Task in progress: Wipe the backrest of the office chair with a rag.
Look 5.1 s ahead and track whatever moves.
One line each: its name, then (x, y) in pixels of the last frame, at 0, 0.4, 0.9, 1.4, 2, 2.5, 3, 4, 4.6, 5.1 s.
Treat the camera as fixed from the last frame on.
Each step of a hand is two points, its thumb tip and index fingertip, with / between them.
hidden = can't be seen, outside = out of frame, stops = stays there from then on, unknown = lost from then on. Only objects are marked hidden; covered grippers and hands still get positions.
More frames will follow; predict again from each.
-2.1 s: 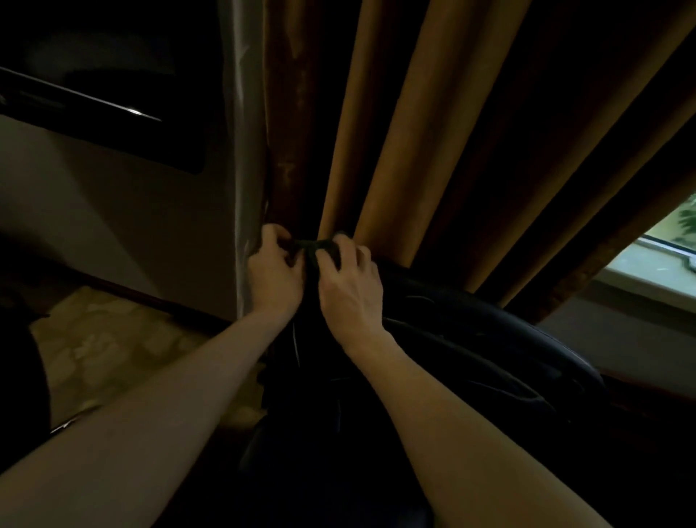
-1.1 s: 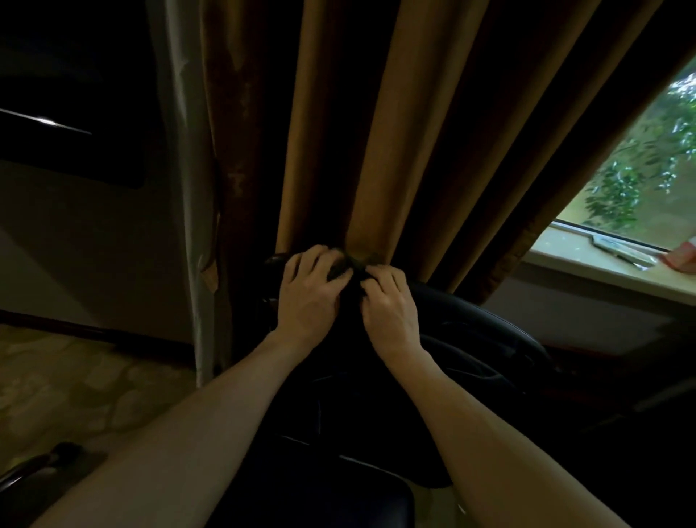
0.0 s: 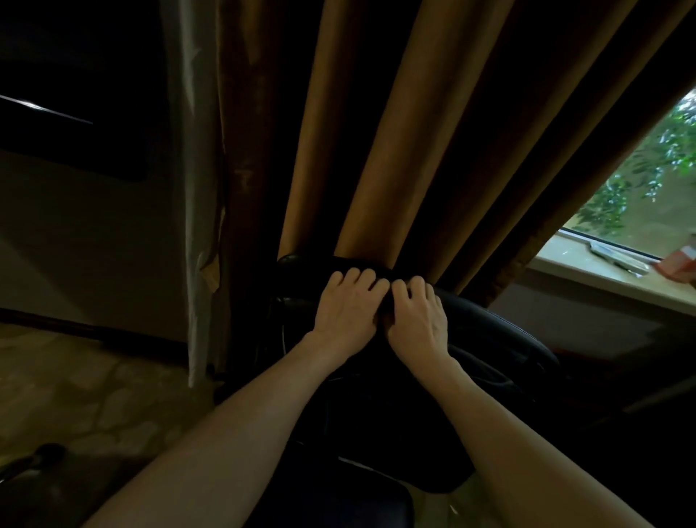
dark green rag: (387, 292) (299, 261) (328, 259) (435, 290) (338, 274) (389, 293) (507, 334) (362, 282) (499, 326) (561, 378)
left hand: (370, 310)/(379, 290) (287, 275)/(287, 252) (316, 273)/(319, 248) (421, 285)/(426, 290) (311, 282)/(324, 268) (368, 290)/(378, 289) (488, 328)/(496, 327) (341, 284)/(350, 271) (485, 319)/(490, 319) (535, 373)/(551, 373)
right hand: (396, 318)/(397, 296) (311, 278)/(310, 256) (333, 269)/(338, 248) (435, 306)/(444, 284) (352, 296)/(348, 270) (402, 304)/(400, 290) (511, 358)/(515, 343) (369, 300)/(374, 275) (504, 344)/(512, 335) (554, 391)/(560, 384)

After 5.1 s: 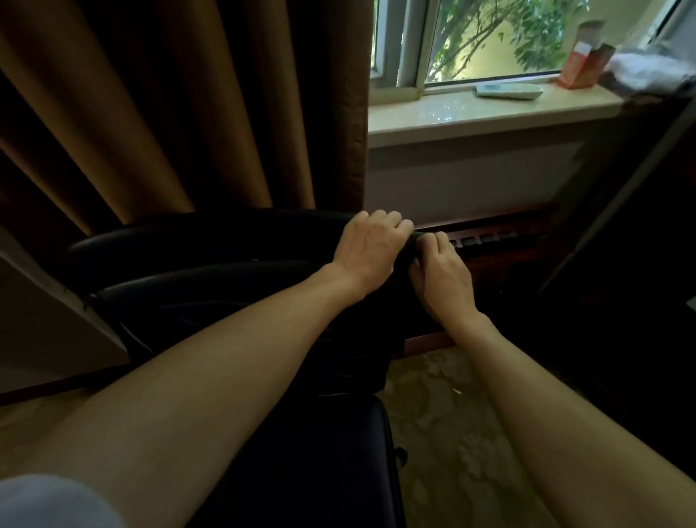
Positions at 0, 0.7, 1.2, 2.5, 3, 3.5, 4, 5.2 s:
dark green rag: (412, 245) (255, 229) (100, 264) (400, 236) (411, 251) (488, 302) (538, 364) (532, 419)
black office chair: (245, 299) (245, 299) (245, 299) (245, 299) (245, 299) (245, 299) (342, 357) (373, 358)
left hand: (384, 252)/(395, 246) (235, 241)/(239, 227) (77, 296)/(84, 265) (388, 234)/(388, 213) (403, 246)/(400, 227) (483, 305)/(483, 280) (530, 371)/(527, 350) (509, 429)/(505, 434)
right hand: (414, 261)/(418, 251) (279, 249)/(269, 230) (129, 278)/(111, 249) (397, 246)/(395, 229) (405, 262)/(404, 253) (478, 318)/(478, 305) (528, 376)/(535, 361) (526, 420)/(545, 406)

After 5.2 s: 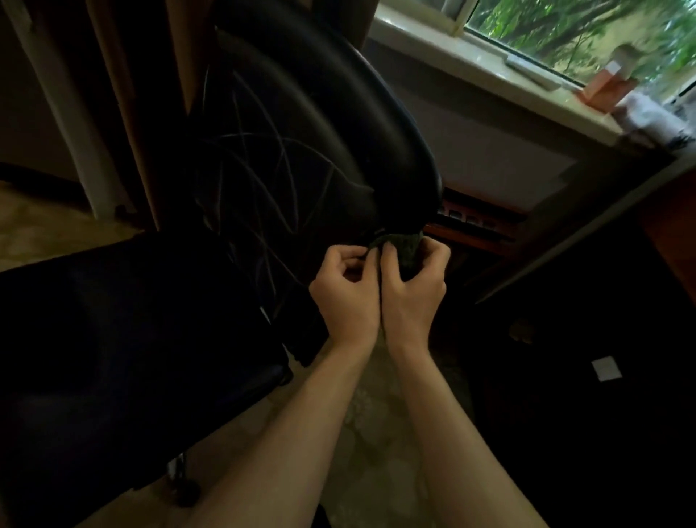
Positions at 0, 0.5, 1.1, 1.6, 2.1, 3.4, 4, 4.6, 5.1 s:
dark green rag: (396, 246) (371, 263) (384, 216) (386, 220) (364, 253) (331, 311) (314, 324) stops
black office chair: (291, 196) (305, 173) (292, 158) stops
left hand: (372, 249)/(367, 252) (350, 269)/(348, 270) (362, 212)/(361, 216) (366, 222)/(364, 220) (344, 260)/(341, 260) (314, 320)/(314, 319) (299, 332)/(297, 328) (297, 329)/(296, 323) (301, 331)/(297, 330)
right hand: (391, 243)/(412, 240) (361, 259)/(377, 258) (395, 203)/(412, 208) (392, 210)/(408, 215) (362, 251)/(379, 240) (323, 308)/(333, 301) (310, 325)/(321, 318) (313, 325)/(326, 318) (312, 327)/(323, 323)

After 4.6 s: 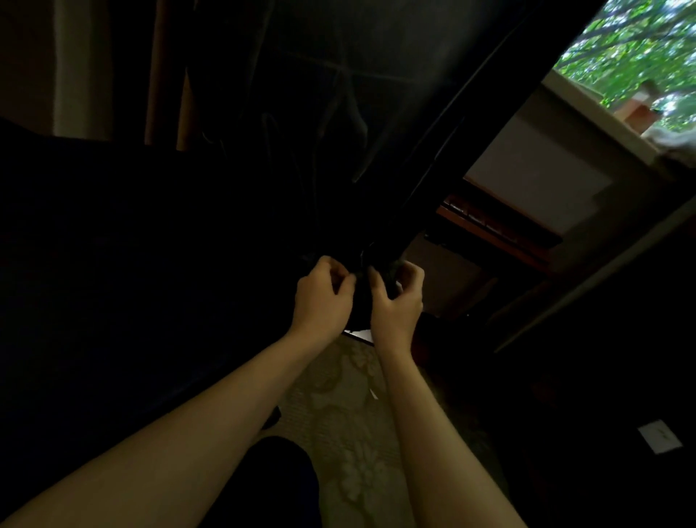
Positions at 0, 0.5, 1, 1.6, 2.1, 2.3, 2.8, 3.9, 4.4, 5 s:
dark green rag: (370, 274) (360, 289) (351, 315) (353, 280) (349, 306) (352, 284) (346, 296) (344, 322) (337, 291) (304, 265)
left hand: (350, 272)/(345, 267) (341, 294)/(337, 289) (333, 316)/(330, 307) (335, 270)/(330, 272) (330, 297)/(328, 299) (330, 281)/(330, 267) (318, 292)/(318, 284) (329, 303)/(324, 298) (310, 271)/(312, 263) (281, 241)/(285, 241)
right hand: (373, 269)/(391, 263) (362, 286)/(377, 283) (357, 310)/(371, 298) (356, 277)/(379, 275) (345, 309)/(361, 300) (359, 279)/(380, 275) (349, 298)/(361, 281) (338, 331)/(347, 317) (343, 304)/(348, 299) (308, 274)/(313, 264)

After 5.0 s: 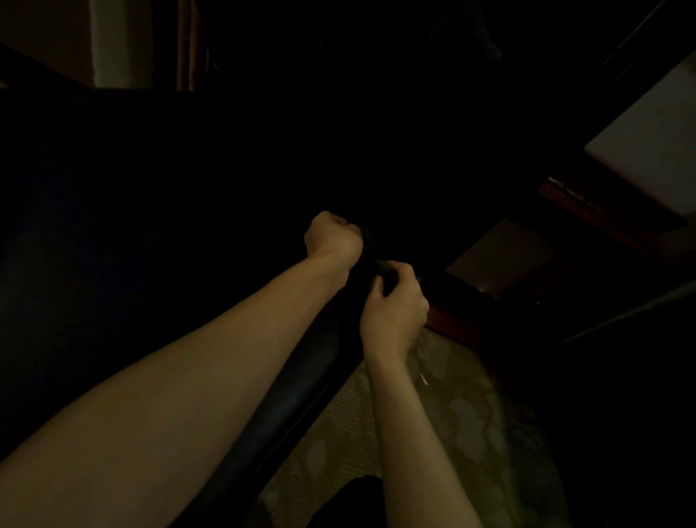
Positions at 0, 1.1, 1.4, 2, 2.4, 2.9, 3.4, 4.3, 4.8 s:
dark green rag: (375, 259) (300, 169) (330, 170) (278, 137) (256, 136) (256, 132) (273, 137) (263, 133) (258, 130)
black office chair: (413, 65) outside outside outside outside outside outside outside outside
left hand: (347, 226)/(352, 226) (260, 155)/(262, 152) (303, 154)/(303, 144) (239, 114)/(236, 109) (221, 124)/(219, 123) (220, 125)/(212, 126) (241, 119)/(234, 118) (238, 114)/(229, 108) (231, 115)/(222, 109)
right hand: (382, 272)/(388, 259) (332, 190)/(334, 179) unknown

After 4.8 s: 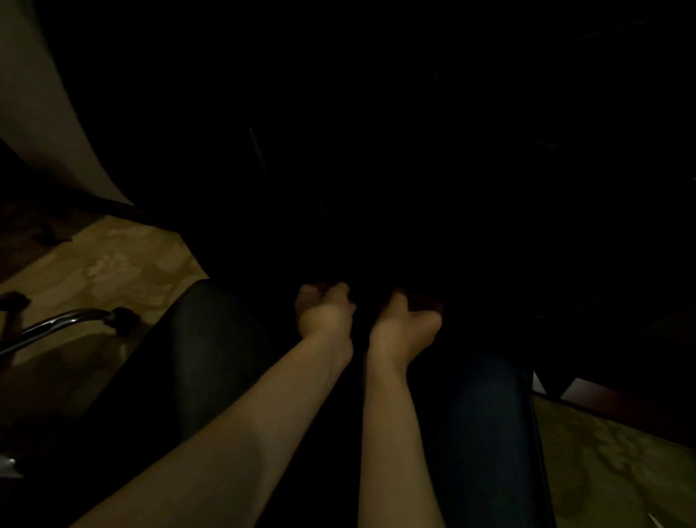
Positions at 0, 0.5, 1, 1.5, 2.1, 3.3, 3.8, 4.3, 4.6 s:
dark green rag: (370, 292) (377, 292) (248, 278) (413, 307) (437, 304) (159, 283) (180, 278) (189, 269) (160, 288)
left hand: (341, 287)/(332, 278) (347, 287)/(335, 276) (216, 280)/(217, 269) (375, 302)/(371, 293) (398, 293)/(403, 291) (135, 293)/(126, 285) (172, 289)/(174, 278) (183, 276)/(191, 256) (155, 294)/(161, 271)
right hand: (396, 290)/(405, 286) (404, 295)/(415, 293) (269, 279)/(274, 277) (441, 316)/(447, 313) (467, 313)/(471, 307) (192, 286)/(186, 284) (180, 282)/(182, 283) (186, 281)/(189, 276) (165, 290)/(164, 291)

